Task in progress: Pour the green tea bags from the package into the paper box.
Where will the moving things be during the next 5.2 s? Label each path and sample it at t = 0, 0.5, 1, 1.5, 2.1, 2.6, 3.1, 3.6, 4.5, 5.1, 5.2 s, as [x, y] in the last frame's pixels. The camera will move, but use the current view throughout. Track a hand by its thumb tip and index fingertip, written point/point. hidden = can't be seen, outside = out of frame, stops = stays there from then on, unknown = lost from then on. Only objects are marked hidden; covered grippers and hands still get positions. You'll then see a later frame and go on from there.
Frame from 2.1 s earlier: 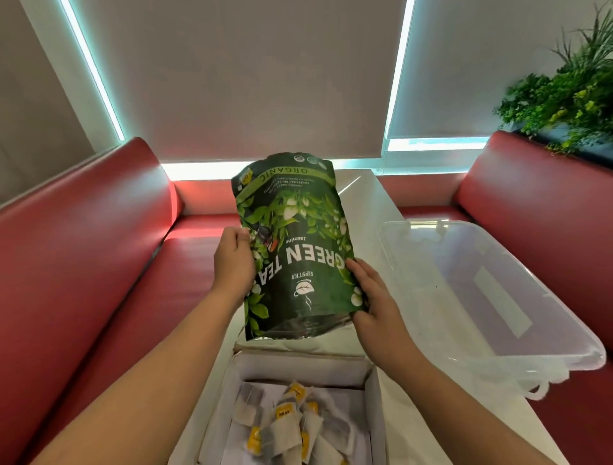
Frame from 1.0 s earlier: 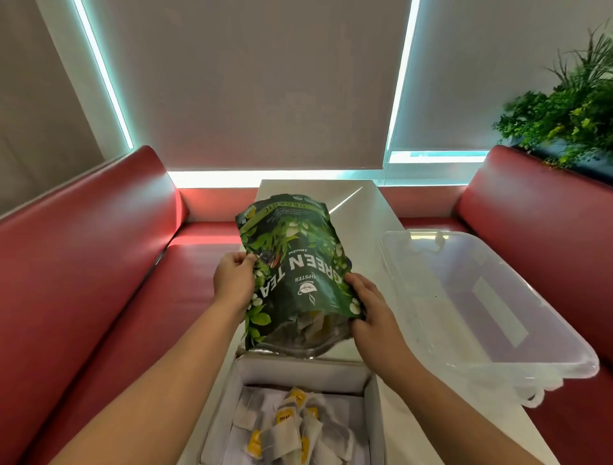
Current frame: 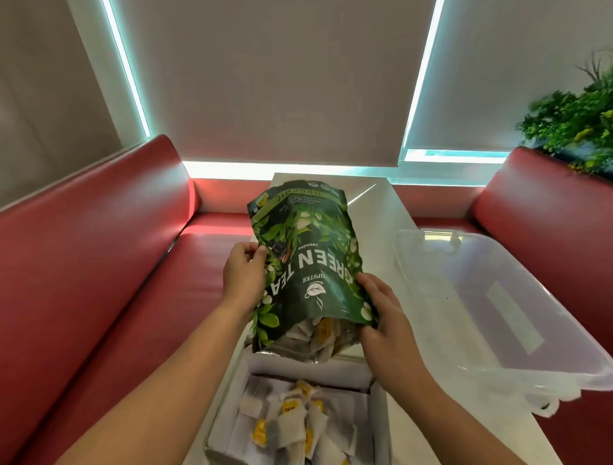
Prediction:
green tea pouch: [308, 268] [300, 308] [298, 316] [297, 314] [300, 317] [298, 317] [302, 321] [294, 310] [290, 253] [305, 228] [307, 227]
left hand: [260, 246]/[262, 248] [255, 287]/[256, 289] [257, 292]/[257, 295] [257, 294]/[255, 297] [256, 296]/[255, 298] [256, 297]/[254, 300] [256, 297]/[254, 300] [260, 292]/[258, 293] [273, 240]/[305, 245] [263, 212]/[284, 218] [265, 214]/[285, 221]
right hand: [364, 328]/[353, 273] [358, 355]/[346, 312] [329, 389]/[326, 367] [327, 386]/[328, 367] [327, 396]/[326, 388] [330, 406]/[337, 382] [337, 437]/[346, 429] [320, 368]/[324, 326] [323, 295]/[303, 244] [326, 295]/[316, 272] [319, 293]/[306, 266]

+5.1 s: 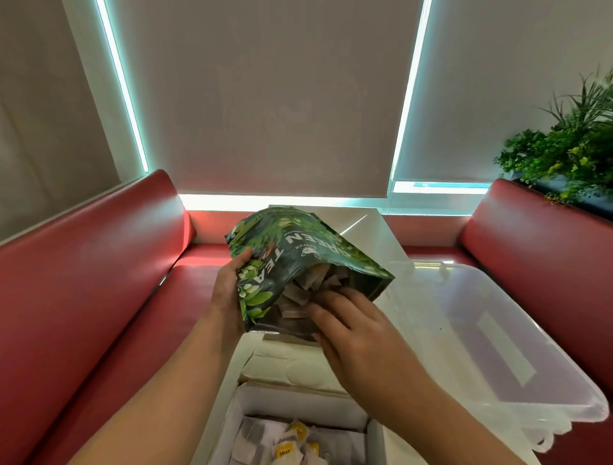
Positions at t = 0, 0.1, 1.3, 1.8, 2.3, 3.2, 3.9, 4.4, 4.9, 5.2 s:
green tea pouch: [299, 264] [301, 263] [279, 281] [270, 293] [283, 296] [292, 293] [296, 339] [288, 344] [298, 363] [301, 365]
left hand: [258, 249]/[279, 255] [260, 252]/[279, 258] [242, 270]/[259, 270] [232, 279]/[245, 281] [245, 280]/[259, 283] [264, 279]/[282, 283] [266, 326]/[282, 334] [312, 403]/[322, 344] [298, 378]/[322, 355] [305, 369]/[327, 347]
right hand: [319, 330]/[309, 308] [312, 329]/[300, 302] [320, 346]/[304, 336] [315, 408]/[306, 396] [325, 331]/[338, 277] [330, 337]/[338, 290] [346, 368]/[334, 342] [339, 379]/[325, 352] [344, 406]/[354, 359] [331, 447]/[315, 414]

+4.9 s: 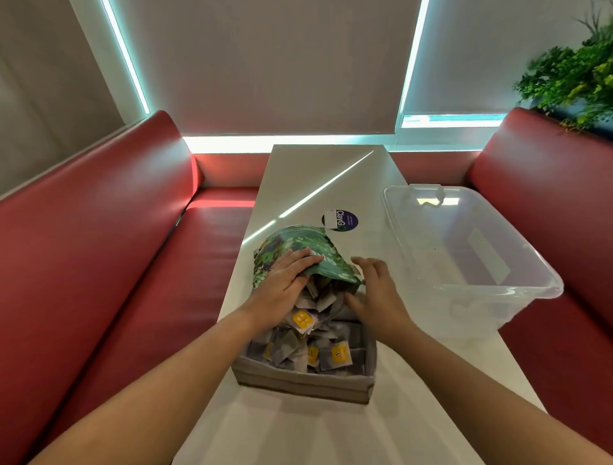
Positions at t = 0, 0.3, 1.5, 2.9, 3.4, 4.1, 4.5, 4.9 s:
green tea pouch: [303, 261] [305, 262] [314, 267] [296, 272] [295, 272] [302, 279] [302, 272] [305, 258]
small bunch of tea bags: hidden hidden hidden hidden [302, 316] [322, 357] hidden hidden
left hand: [304, 273]/[323, 253] [309, 265]/[327, 247] [328, 269]/[342, 255] [316, 258]/[333, 244] [319, 261]/[335, 247] [319, 251]/[336, 238] [316, 262]/[322, 246] [296, 283]/[306, 267]
right hand: [342, 294]/[351, 260] [331, 322]/[318, 299] [338, 333]/[323, 326] [324, 324]/[318, 304] [311, 319]/[299, 298] [329, 359]/[313, 343] [324, 335]/[315, 325] [336, 310]/[327, 289]

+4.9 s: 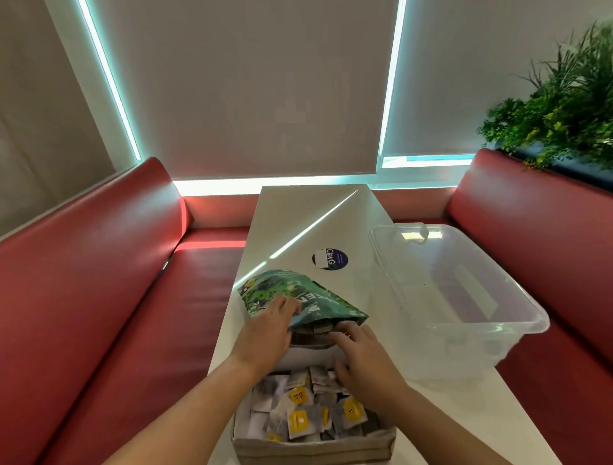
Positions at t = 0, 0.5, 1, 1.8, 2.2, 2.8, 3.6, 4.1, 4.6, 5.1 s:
green tea pouch: [299, 302] [302, 300] [302, 295] [298, 242] [303, 251] [308, 262] [287, 291] [279, 303] [274, 307] [274, 310]
left hand: [290, 329]/[301, 311] [275, 330]/[286, 310] [278, 319]/[284, 267] [270, 293]/[295, 241] [275, 302]/[300, 256] [278, 319]/[298, 269] [272, 329]/[269, 273] [282, 364]/[282, 305] [283, 362]/[287, 301] [282, 367]/[286, 309]
right hand: [332, 355]/[323, 333] [329, 355]/[323, 336] [331, 324]/[325, 300] [327, 312]/[334, 265] [329, 311]/[339, 274] [336, 331]/[340, 296] [314, 378]/[301, 343] [304, 374]/[309, 337] [299, 361]/[302, 325] [303, 354]/[304, 337]

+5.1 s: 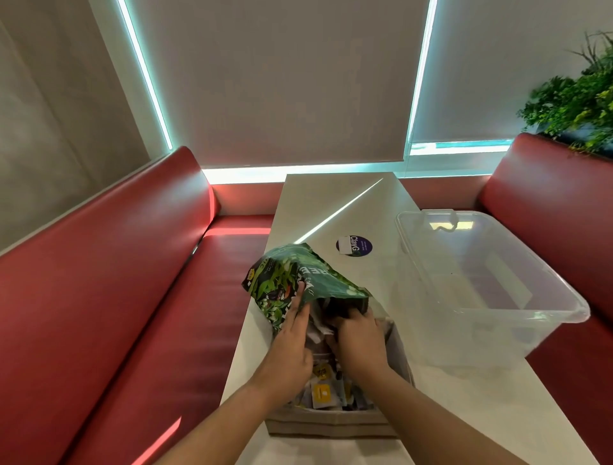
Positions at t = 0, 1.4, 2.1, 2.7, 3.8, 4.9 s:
green tea pouch: [301, 288] [306, 287] [300, 286] [297, 257] [305, 250] [303, 292]
left hand: [307, 341]/[312, 286] [304, 331]/[301, 283] [292, 320]/[284, 269] [287, 310]/[285, 253] [284, 318]/[296, 258] [289, 345]/[293, 294]
right hand: [327, 332]/[328, 317] [329, 330]/[320, 321] [375, 347]/[380, 313] [326, 323]/[330, 292] [324, 318]/[329, 288] [324, 350]/[333, 311]

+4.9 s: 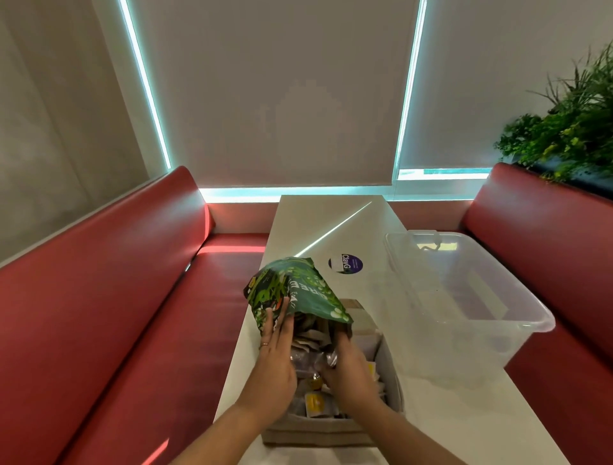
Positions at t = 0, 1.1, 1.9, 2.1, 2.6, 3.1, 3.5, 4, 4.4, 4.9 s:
green tea pouch: [299, 303] [294, 303] [291, 304] [298, 299] [300, 300] [289, 303] [288, 297] [290, 294] [306, 268] [314, 275]
white tea bag: hidden hidden hidden hidden hidden [332, 330] [317, 359] hidden hidden hidden
left hand: [285, 353]/[291, 304] [289, 343]/[285, 295] [286, 343]/[286, 291] [286, 342]/[287, 289] [290, 342]/[292, 286] [274, 331]/[271, 277] [266, 324]/[264, 270] [273, 325]/[271, 270] [289, 327]/[311, 273] [293, 331]/[321, 283]
right hand: [318, 360]/[326, 322] [363, 362]/[364, 366] [303, 364]/[292, 341] [298, 342]/[292, 320] [297, 331]/[296, 320] [345, 355]/[330, 339] [329, 378]/[312, 362] [320, 318]/[340, 292] [348, 307]/[338, 297] [346, 324]/[339, 306]

